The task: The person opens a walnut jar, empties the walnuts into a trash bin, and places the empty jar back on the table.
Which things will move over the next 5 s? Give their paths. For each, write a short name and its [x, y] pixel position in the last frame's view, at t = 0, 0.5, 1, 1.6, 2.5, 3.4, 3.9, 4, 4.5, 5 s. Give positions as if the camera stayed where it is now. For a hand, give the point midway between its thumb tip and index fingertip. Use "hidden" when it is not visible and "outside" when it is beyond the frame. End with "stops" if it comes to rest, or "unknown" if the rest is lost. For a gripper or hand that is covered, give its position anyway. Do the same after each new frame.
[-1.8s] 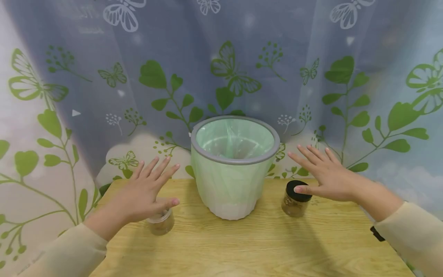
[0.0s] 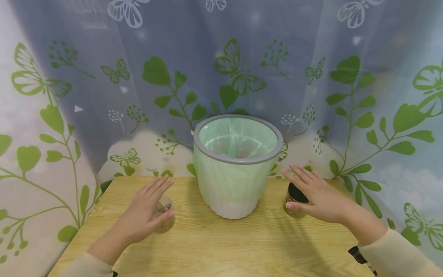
left hand: [177, 192] [178, 194] [175, 193] [166, 191] [159, 193] [159, 199] [161, 202] stops
right hand: [281, 185] [281, 187] [273, 191] [269, 193] [263, 198] [252, 204] [248, 204] [248, 205] [244, 206] [239, 207]

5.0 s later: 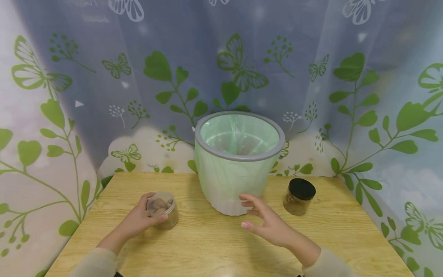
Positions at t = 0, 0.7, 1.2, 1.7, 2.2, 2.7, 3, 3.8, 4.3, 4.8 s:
clear plastic walnut jar: [165, 214] [171, 212] [177, 209] [184, 209] [189, 209] [195, 209] [199, 210] [200, 210] [201, 211] [204, 208]
clear plastic jar lid: [161, 203] [165, 203] [171, 202] [178, 202] [183, 205] [188, 205] [191, 206] stops
left hand: [164, 200] [169, 198] [175, 199] [182, 200] [187, 202] [192, 202] [195, 204] stops
right hand: [240, 204] [233, 203] [229, 202] [225, 200] [220, 201] [215, 201] [213, 203] [210, 207] [210, 207] [213, 204]

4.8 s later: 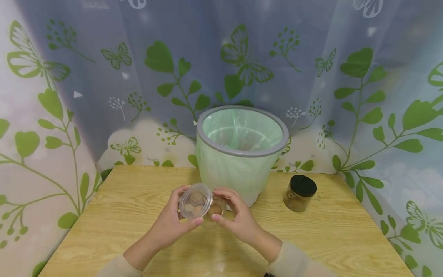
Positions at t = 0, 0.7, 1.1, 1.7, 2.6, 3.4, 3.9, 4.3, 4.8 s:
clear plastic walnut jar: [206, 205] [209, 205] [213, 206] [215, 207] [218, 208] [217, 204] [217, 200] stops
clear plastic jar lid: [196, 202] [197, 202] [199, 204] [201, 205] [204, 205] [203, 201] [204, 197] stops
left hand: [198, 198] [200, 199] [201, 201] [201, 201] [206, 201] [206, 196] [207, 191] stops

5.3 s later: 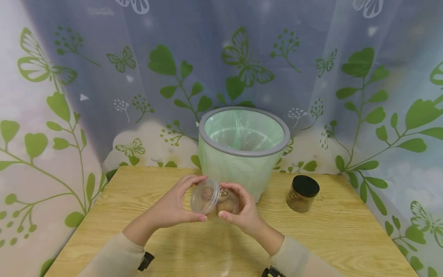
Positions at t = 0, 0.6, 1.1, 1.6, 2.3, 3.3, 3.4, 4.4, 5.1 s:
left hand: [208, 194] [209, 191] [209, 189] [211, 196] [214, 192] [212, 186] [213, 188] stops

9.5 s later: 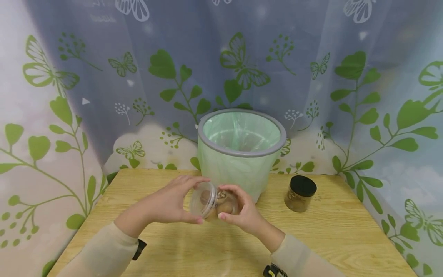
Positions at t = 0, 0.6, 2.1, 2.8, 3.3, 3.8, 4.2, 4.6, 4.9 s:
clear plastic jar lid: [202, 199] [200, 198] [187, 212] [183, 217] [181, 220] stops
left hand: [208, 196] [205, 192] [193, 205] [190, 211] [188, 214] [187, 215] [186, 215] [185, 214] [183, 213]

